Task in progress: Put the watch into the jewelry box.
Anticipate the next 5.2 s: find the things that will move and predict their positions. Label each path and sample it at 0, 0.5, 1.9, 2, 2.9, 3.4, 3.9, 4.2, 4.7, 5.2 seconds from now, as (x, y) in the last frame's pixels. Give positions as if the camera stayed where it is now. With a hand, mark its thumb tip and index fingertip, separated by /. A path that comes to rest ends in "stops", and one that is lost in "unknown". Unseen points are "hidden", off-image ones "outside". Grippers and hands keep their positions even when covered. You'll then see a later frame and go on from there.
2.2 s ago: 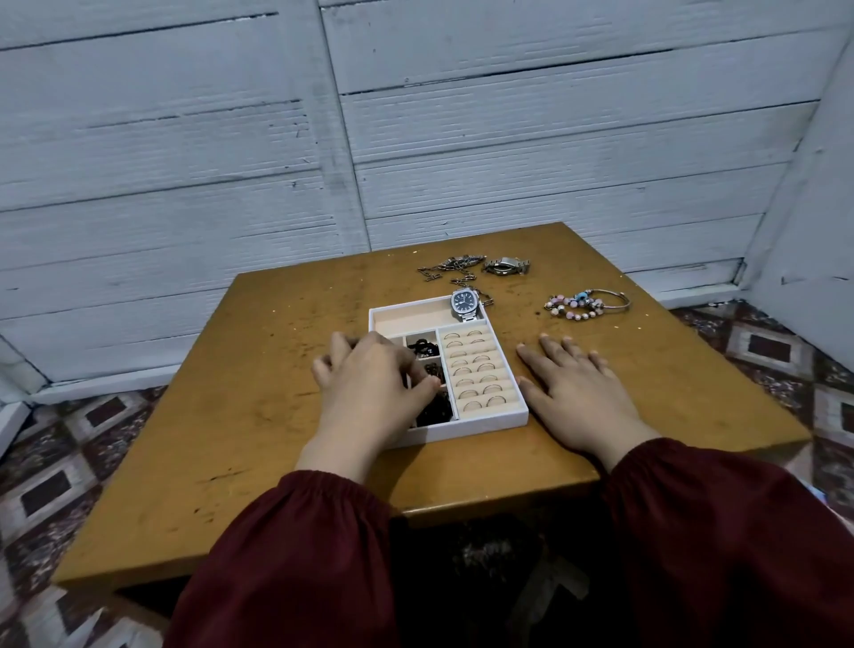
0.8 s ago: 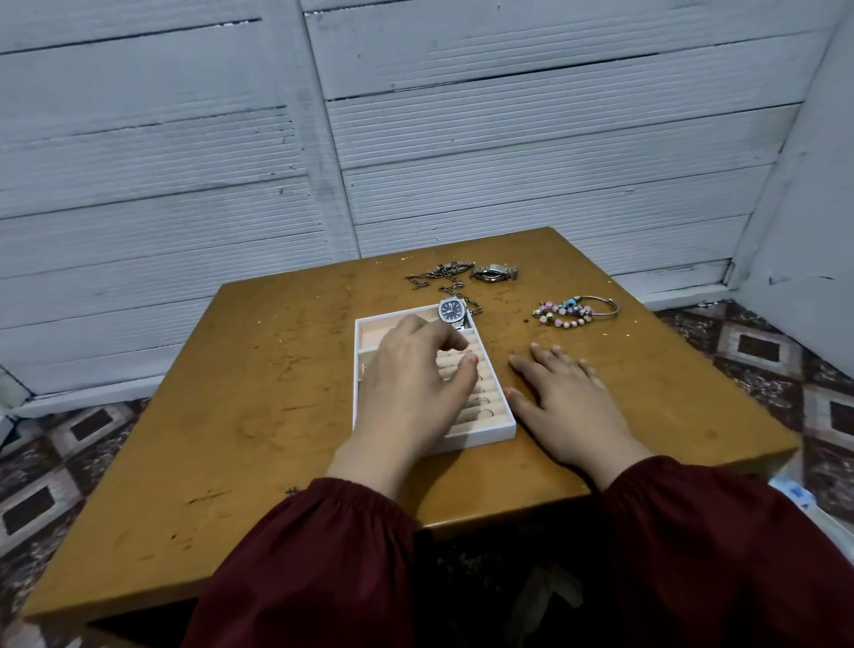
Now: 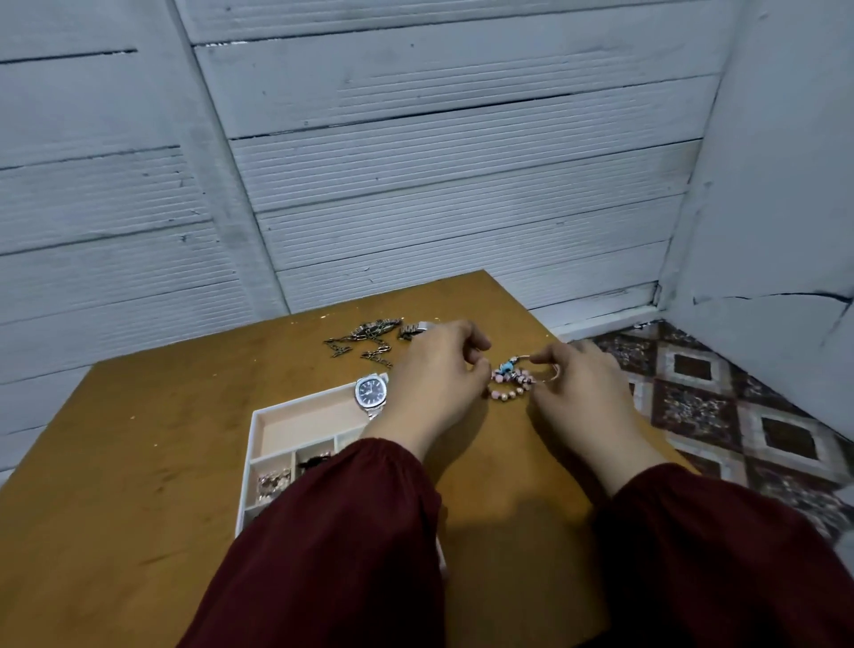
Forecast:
pink beaded bracelet: (508, 385) (507, 383) (494, 370) (490, 372) (284, 362) (153, 418) (156, 422) (150, 417) (155, 418) (164, 425)
silver bangle with blue charms: (530, 369) (530, 361) (537, 347) (533, 350) (396, 354) (268, 387) (263, 425) (274, 429) stops
left hand: (483, 356)/(491, 346) (479, 359)/(489, 359) (485, 334)/(482, 339) (480, 329)/(478, 337) (253, 321)/(267, 343) (126, 396)/(146, 390) (132, 412)/(144, 412) (131, 412)/(139, 415) (131, 413)/(146, 408) (138, 414)/(147, 415)
right hand: (537, 380)/(532, 360) (556, 362)/(545, 358) (563, 344)/(558, 335) (559, 346)/(554, 337) (431, 347)/(423, 338) (307, 370)/(297, 370) (291, 391)/(293, 410) (306, 395)/(303, 399) (310, 410)/(315, 407) (314, 425)/(313, 411)

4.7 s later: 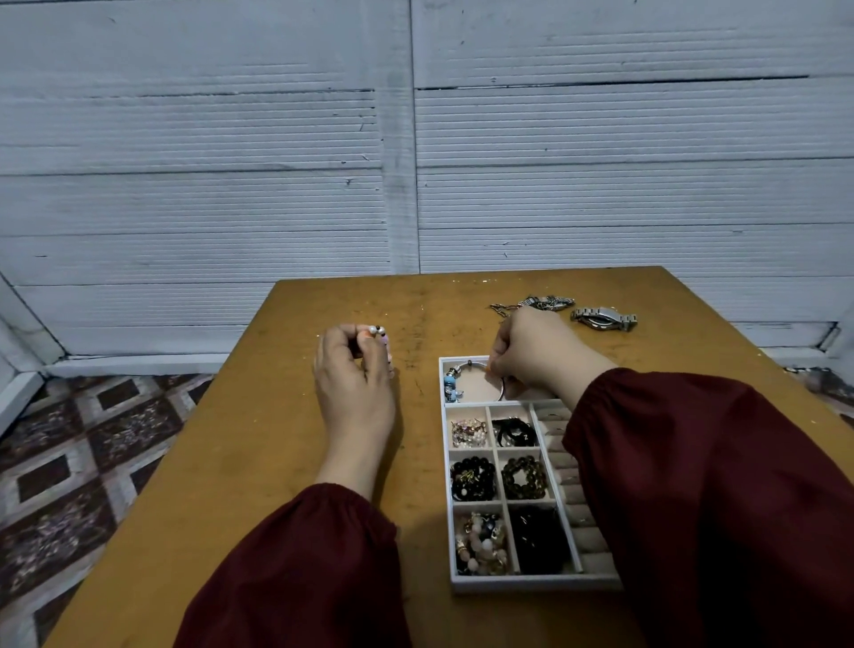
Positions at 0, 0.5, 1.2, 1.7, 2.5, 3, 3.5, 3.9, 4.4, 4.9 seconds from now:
pink beaded bracelet: (382, 342) (387, 350) (389, 349) (393, 355) (443, 387) (465, 359) (478, 403) (480, 410) (479, 413) (488, 423)
left hand: (361, 331)/(375, 331) (363, 334)/(376, 337) (366, 332)/(376, 337) (369, 337)/(382, 342) (423, 356)/(443, 358) (443, 321)/(459, 329) (475, 361)/(480, 372) (477, 370)/(473, 380) (459, 399)/(463, 406) (477, 420)/(461, 423)
right hand: (494, 371)/(497, 369) (495, 386)/(493, 373) (498, 363)/(491, 365) (509, 360)/(490, 368) (628, 422)/(616, 380) (616, 428)/(614, 387) stops

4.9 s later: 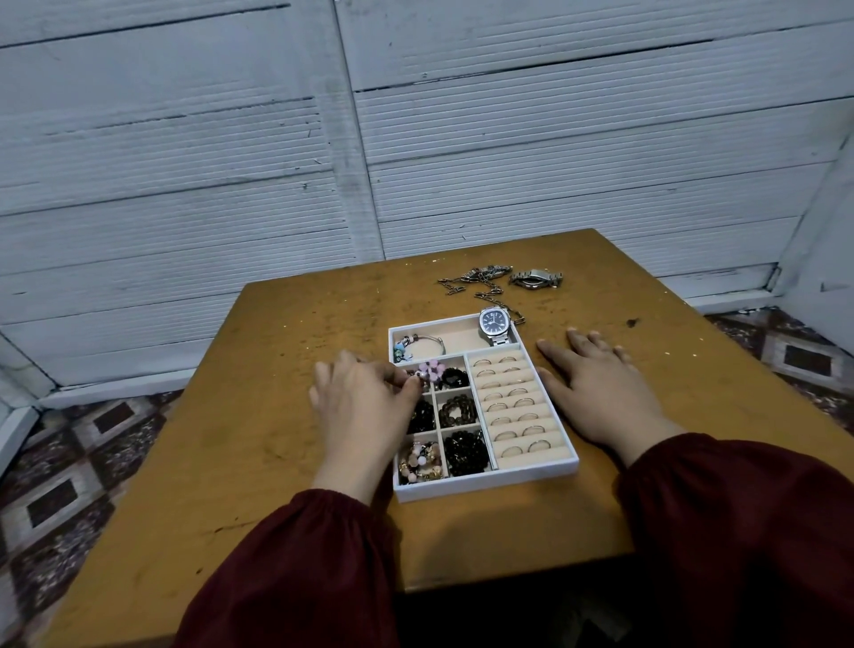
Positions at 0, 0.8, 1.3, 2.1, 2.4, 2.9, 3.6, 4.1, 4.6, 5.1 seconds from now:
left hand: (415, 371)/(404, 376) (445, 356)/(452, 357) (401, 369)/(411, 371) (381, 357)/(413, 358) (412, 384)/(413, 380) (404, 372)/(396, 383) (405, 365)/(402, 369) (410, 351)/(416, 353) (483, 295)/(494, 283) (477, 254)/(486, 248)
right hand: (535, 365)/(539, 334) (535, 365)/(539, 334) (535, 364)/(539, 333) (536, 365)/(540, 334) (536, 365)/(540, 333) (534, 364)/(539, 335) (536, 366)/(539, 335) (540, 362)/(546, 340) (560, 316)/(554, 308) (540, 284)/(544, 255)

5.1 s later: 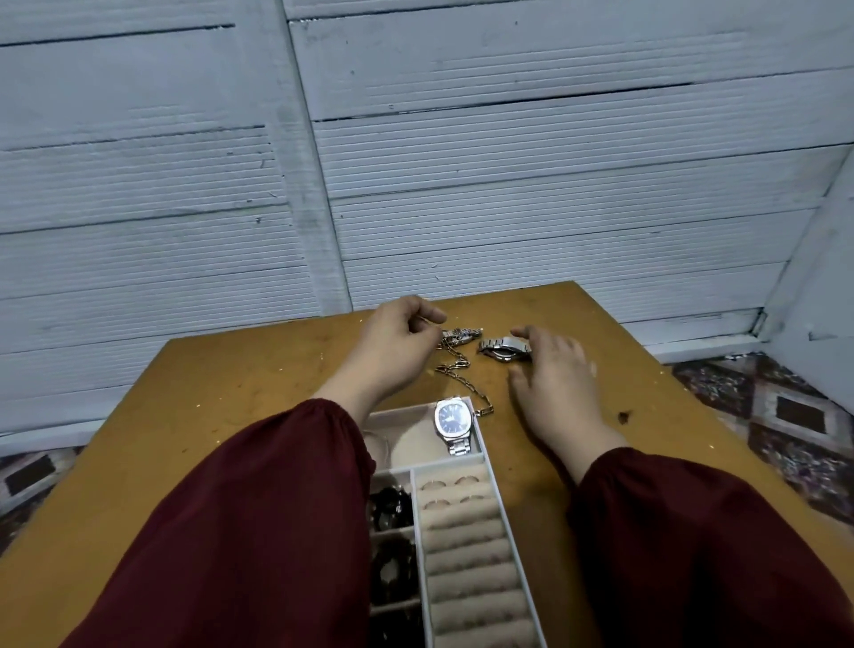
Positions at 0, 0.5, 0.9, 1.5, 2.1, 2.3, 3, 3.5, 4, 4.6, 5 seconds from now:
small rectangular silver watch: (459, 337) (463, 334) (470, 335) (457, 345) (460, 339) (460, 330) (442, 307) (418, 360) (424, 411) stops
round white-faced silver watch: (504, 349) (500, 349) (506, 359) (506, 354) (508, 353) (506, 355) (518, 362) (521, 396) (529, 422) (536, 428) (535, 429)
left hand: (434, 328)/(446, 321) (450, 310)/(459, 305) (476, 338)/(467, 321) (459, 326)/(457, 331) (469, 340)/(455, 324) (470, 335)/(453, 324) (459, 299)/(451, 304) (411, 334)/(421, 354) (409, 404)/(415, 413) (408, 404)/(411, 409) (410, 400)/(412, 403)
right hand: (513, 362)/(517, 326) (495, 339)/(510, 332) (513, 330)/(519, 342) (514, 331)/(520, 331) (491, 357)/(510, 327) (488, 360)/(504, 336) (487, 375)/(502, 339) (523, 386)/(514, 359) (526, 416)/(520, 390) (525, 425)/(526, 403) (527, 423)/(525, 402)

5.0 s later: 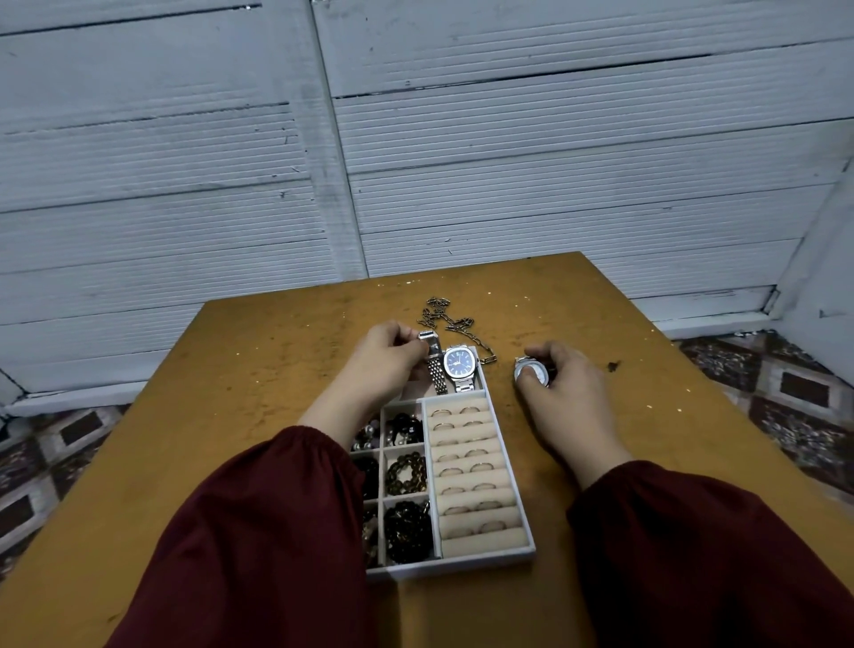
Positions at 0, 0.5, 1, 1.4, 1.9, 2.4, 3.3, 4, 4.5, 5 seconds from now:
small rectangular silver watch: (432, 355) (433, 356) (429, 360) (434, 370) stops
left hand: (422, 345)/(424, 347) (426, 343)/(421, 346) (420, 356)/(426, 341) (421, 372)/(430, 363) (430, 371)/(425, 373) (433, 376)/(429, 369) (425, 370)/(426, 368) (427, 375)/(424, 359) (429, 381)/(420, 366) (427, 363)/(421, 362)

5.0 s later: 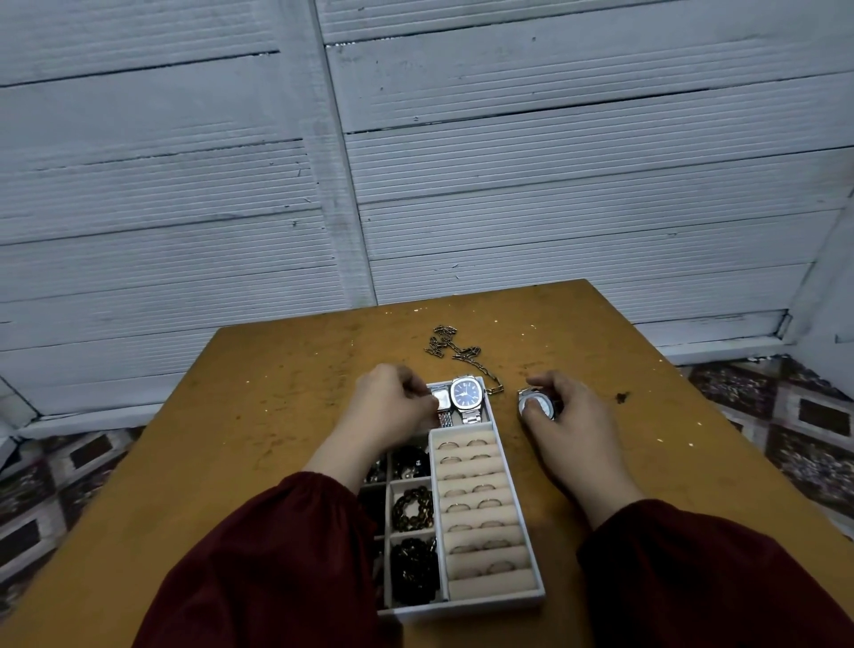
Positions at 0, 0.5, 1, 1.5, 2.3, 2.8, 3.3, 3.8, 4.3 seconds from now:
round white-faced silver watch: (536, 405) (533, 405) (499, 365) (417, 352) (408, 386) stops
left hand: (433, 394)/(428, 393) (322, 423)/(329, 402) (329, 428)/(319, 393) stops
right hand: (527, 399)/(524, 378) (526, 402)/(525, 381) (496, 362)/(502, 353) (417, 346)/(425, 326) (399, 387)/(399, 371) (412, 390)/(404, 383) (410, 381)/(402, 372) (408, 385)/(400, 369) (408, 378)/(403, 371)

